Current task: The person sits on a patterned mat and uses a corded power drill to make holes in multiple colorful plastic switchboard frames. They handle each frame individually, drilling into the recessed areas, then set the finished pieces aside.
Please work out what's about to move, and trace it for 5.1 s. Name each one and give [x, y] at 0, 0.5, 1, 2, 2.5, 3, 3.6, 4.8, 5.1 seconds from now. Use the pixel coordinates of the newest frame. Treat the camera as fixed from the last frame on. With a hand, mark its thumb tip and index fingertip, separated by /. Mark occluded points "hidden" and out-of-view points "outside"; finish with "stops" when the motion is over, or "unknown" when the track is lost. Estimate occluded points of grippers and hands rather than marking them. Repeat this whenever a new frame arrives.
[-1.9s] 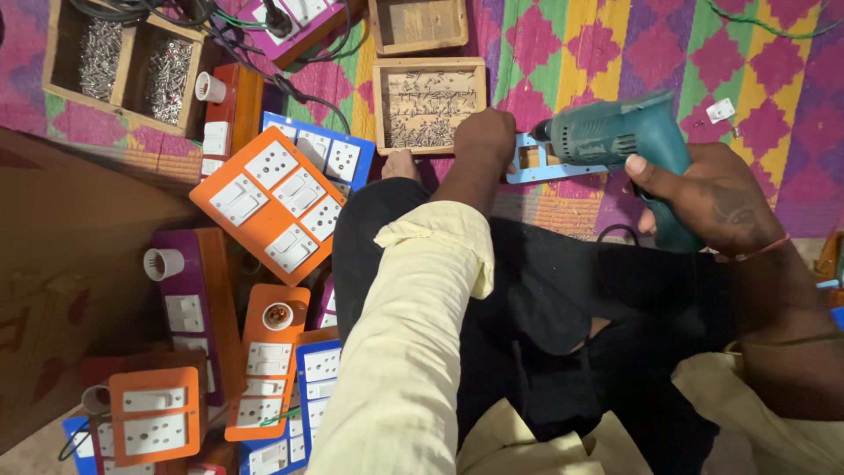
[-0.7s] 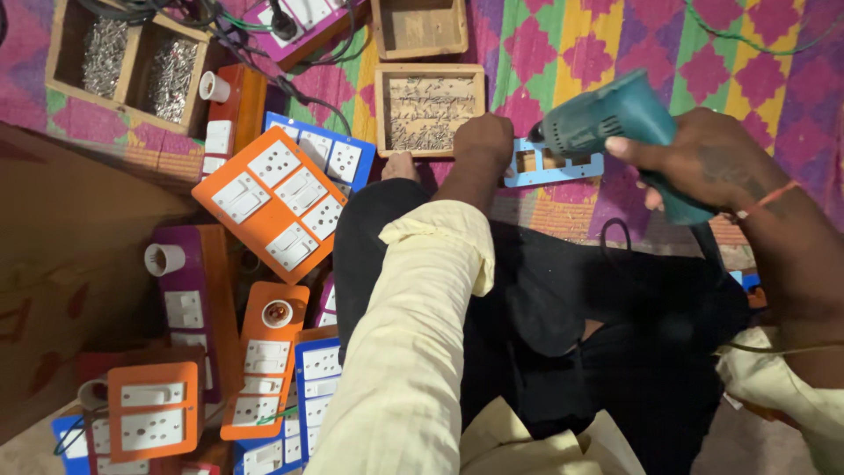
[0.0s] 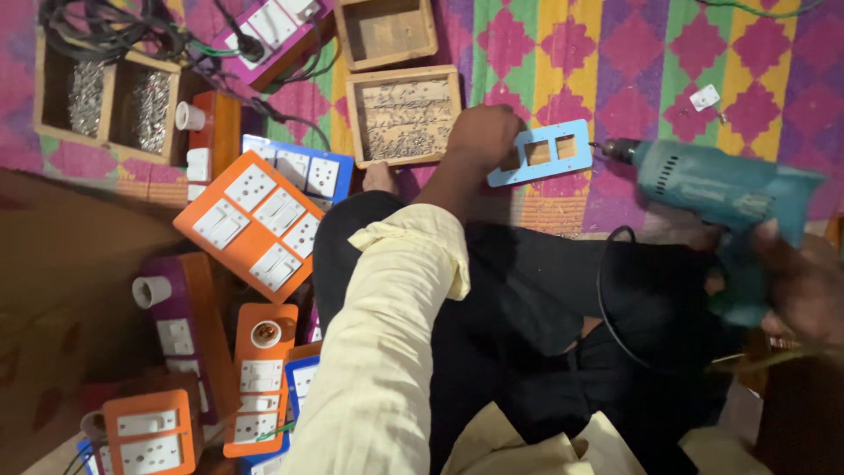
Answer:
teal corded power drill: [719, 185] [743, 218] [721, 220] [701, 219] [701, 209] [696, 211] [712, 209] [667, 175] [663, 176]
light blue switchboard frame: [537, 153] [547, 150] [551, 148] outside hidden hidden outside hidden hidden
wooden switchboard box: [538, 154] [542, 153] [541, 151] outside outside outside outside hidden hidden
blue three-slot switchboard frame: hidden hidden hidden outside outside outside [575, 87] [533, 137] [533, 138]
orange-sided wooden switchboard box: hidden hidden hidden outside outside [785, 377] [566, 93] [533, 141] [533, 142]
left hand: [509, 144]/[514, 136] [529, 142]/[514, 144] [515, 181]/[526, 150] outside [726, 79]/[734, 66] [828, 364]/[843, 378] [566, 121]/[560, 111] [531, 169]/[517, 156] [529, 161]/[517, 155]
right hand: [761, 224]/[721, 226] [803, 258]/[723, 247] [769, 261]/[704, 246] [731, 262]/[684, 251] [714, 247]/[675, 245] [705, 238]/[666, 242] [724, 246]/[687, 240] [669, 219]/[672, 234] [668, 218]/[672, 234]

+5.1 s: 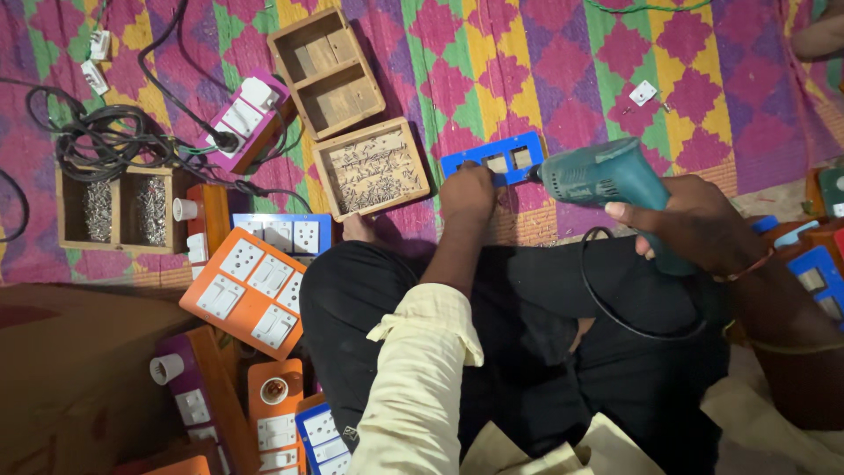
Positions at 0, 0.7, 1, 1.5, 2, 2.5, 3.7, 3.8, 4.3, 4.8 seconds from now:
teal corded power drill: [603, 175] [601, 176] [602, 175] [594, 167] [596, 173] [654, 191] [594, 134] [597, 133] [608, 156] [614, 195]
orange-sided wooden switchboard box: [496, 165] [498, 164] [498, 164] [498, 165] [499, 163] [500, 163] [500, 163] [501, 161] [505, 166] [505, 147]
left hand: [495, 183]/[484, 180] [488, 175]/[484, 178] [487, 169]/[483, 174] [488, 170]/[485, 176] [490, 172]/[488, 176] [493, 174]/[490, 172] [494, 170]/[492, 171] [493, 170]/[487, 157] [477, 171]/[472, 154] [477, 176]/[477, 152]
right hand: [615, 213]/[628, 226] [616, 209]/[633, 231] [618, 207]/[638, 231] [598, 204]/[624, 219] [609, 208]/[627, 225] [671, 218]/[652, 218] [603, 165]/[604, 179] [606, 164]/[606, 177] [617, 189]/[616, 201] [613, 237]/[606, 233]

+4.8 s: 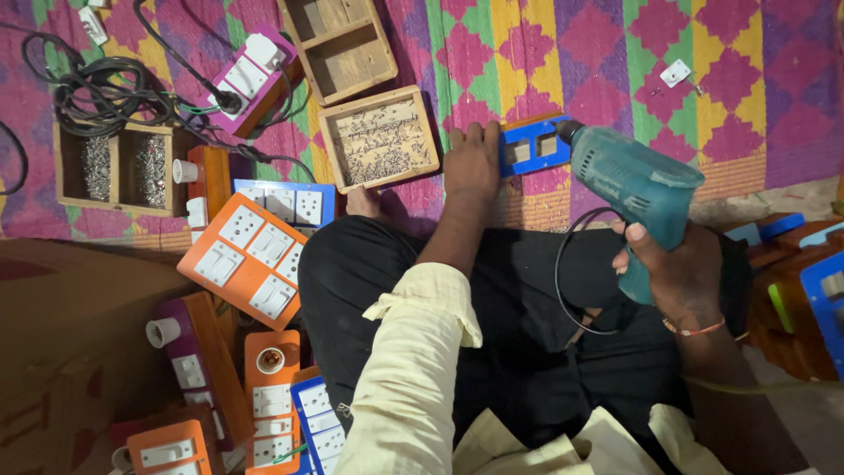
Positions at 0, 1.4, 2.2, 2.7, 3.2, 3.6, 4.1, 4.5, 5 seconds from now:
teal corded power drill: [636, 181] [632, 178] [631, 178] [641, 182] [679, 202] [600, 201] [589, 203] stops
blue three-slot switchboard frame: [518, 149] [520, 148] [523, 150] [523, 150] [526, 141] [522, 130] stops
left hand: [490, 154]/[491, 128] [493, 149]/[493, 127] [495, 151]/[498, 128] [498, 153]/[499, 131] [501, 152]/[502, 112] [486, 157]/[489, 103] [493, 174]/[486, 121] [491, 151]/[483, 134] [493, 153]/[483, 134]
right hand: [631, 226]/[623, 222] [625, 212]/[623, 208] [619, 222]/[624, 231] [633, 226]/[627, 234] [681, 248]/[672, 229] [607, 243]/[600, 247] [587, 246]/[596, 255] [590, 239]/[592, 245] [590, 238]/[591, 247]

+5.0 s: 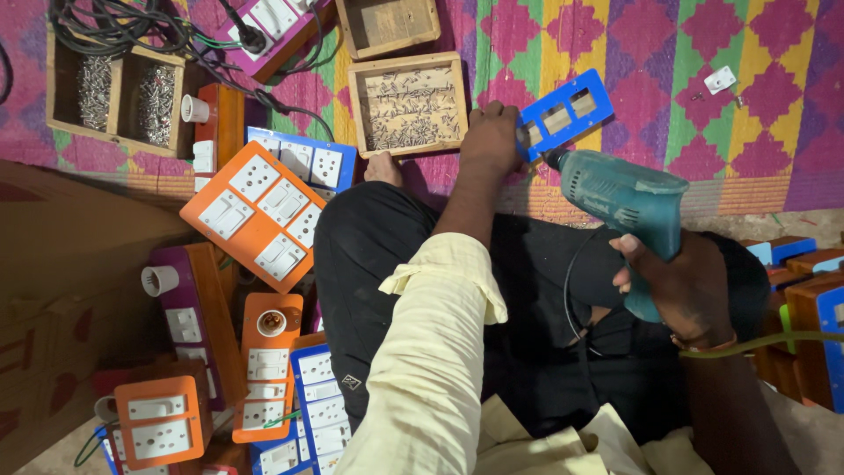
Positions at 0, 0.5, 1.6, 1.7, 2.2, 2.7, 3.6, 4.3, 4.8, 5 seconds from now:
teal corded power drill: [625, 198] [625, 199] [640, 208] [643, 207] [628, 176] [626, 171] [629, 165] [658, 193] [703, 212] [712, 214]
blue three-slot switchboard frame: [558, 119] [558, 118] [569, 122] [568, 122] [567, 119] [569, 119] [573, 118] [578, 122] [569, 106] [568, 108]
orange-sided wooden switchboard box: [558, 121] [558, 121] [563, 95] [562, 94] [560, 94] [563, 93] [565, 90] [574, 96] [570, 109] [567, 111]
left hand: [521, 138]/[514, 116] [522, 158]/[515, 116] [525, 156]/[525, 115] [526, 154]/[524, 116] [527, 154]/[521, 108] [526, 148]/[521, 112] [528, 148]/[525, 117] [525, 146]/[532, 109] [538, 151]/[536, 90] [538, 129]/[532, 85]
right hand: [622, 237]/[618, 246] [623, 237]/[620, 242] [642, 249]/[635, 254] [646, 250]/[639, 250] [626, 222]/[619, 223] [620, 216]/[613, 221] [616, 215]/[623, 223] [659, 240]/[651, 235] [723, 247]/[696, 233] [745, 255]/[696, 230]

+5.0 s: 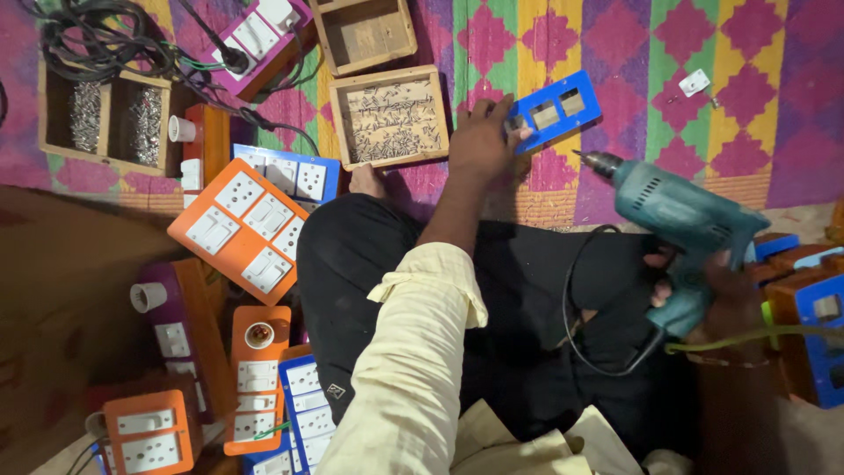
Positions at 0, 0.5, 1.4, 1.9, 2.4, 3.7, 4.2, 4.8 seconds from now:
blue three-slot switchboard frame: [546, 115] [594, 78] [631, 83] [588, 89] [646, 21] [658, 23] stops
orange-sided wooden switchboard box: [546, 117] [545, 118] [546, 115] [538, 117] [538, 117] [541, 112] [559, 132] [542, 147]
left hand: [519, 136]/[511, 93] [513, 115]/[509, 106] [540, 140]/[544, 119] [532, 133]/[529, 121] [530, 106]/[524, 91] [527, 138]/[525, 80] [536, 154]/[551, 129] [542, 168]/[555, 136]
right hand: [721, 253]/[675, 230] [718, 257]/[662, 250] [725, 253]/[670, 237] [723, 251]/[669, 238] [723, 251]/[669, 236] [721, 252]/[669, 235] [725, 246]/[670, 237] [736, 248]/[677, 234]

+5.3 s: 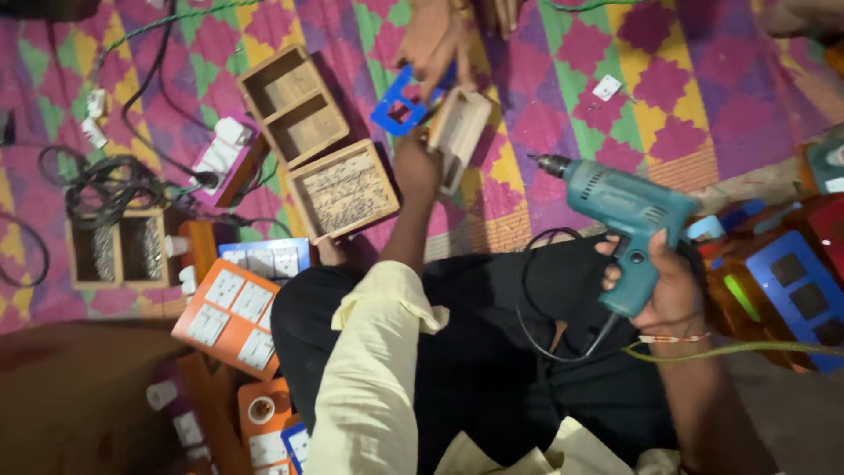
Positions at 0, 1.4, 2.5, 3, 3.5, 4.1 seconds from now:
teal corded power drill: [629, 205] [627, 251] [546, 179] [542, 181] [547, 180] [526, 176]
blue switchboard frame on wooden box: [800, 293] [641, 179] [453, 169] stops
left hand: [434, 142]/[423, 121] [589, 238]/[588, 210] [447, 189]/[447, 192] stops
right hand: [664, 233]/[619, 230] [625, 228]/[605, 221] [555, 211]/[568, 226] [553, 215]/[566, 227] [563, 213]/[570, 222] [527, 217]/[556, 218]

